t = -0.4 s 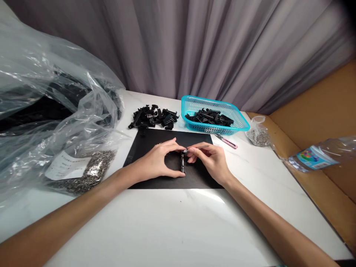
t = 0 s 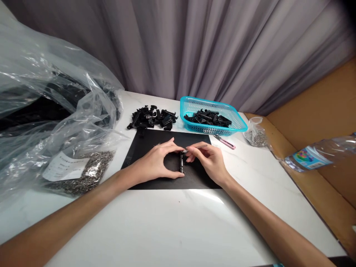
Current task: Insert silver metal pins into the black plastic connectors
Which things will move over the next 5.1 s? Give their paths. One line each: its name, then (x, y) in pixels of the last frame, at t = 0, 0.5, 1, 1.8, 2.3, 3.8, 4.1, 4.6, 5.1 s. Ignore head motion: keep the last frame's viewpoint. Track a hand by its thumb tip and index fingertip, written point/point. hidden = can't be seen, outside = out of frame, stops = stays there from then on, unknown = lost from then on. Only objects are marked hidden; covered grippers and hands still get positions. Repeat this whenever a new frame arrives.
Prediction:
black plastic connector: (181, 163) (179, 152) (166, 135) (167, 136) (169, 137) (169, 141) (170, 142) stops
left hand: (182, 175)/(185, 151) (182, 164)/(181, 141) (173, 143)/(164, 125) (173, 145)/(165, 127) (174, 146)/(166, 128) (177, 150)/(169, 132) (177, 151)/(170, 133) stops
right hand: (191, 148)/(188, 151) (198, 146)/(192, 147) (169, 169)/(164, 158) (179, 158)/(176, 160) (170, 173)/(168, 158) (186, 164)/(181, 158) (182, 172)/(186, 164) (189, 172)/(180, 165) (192, 158)/(189, 160)

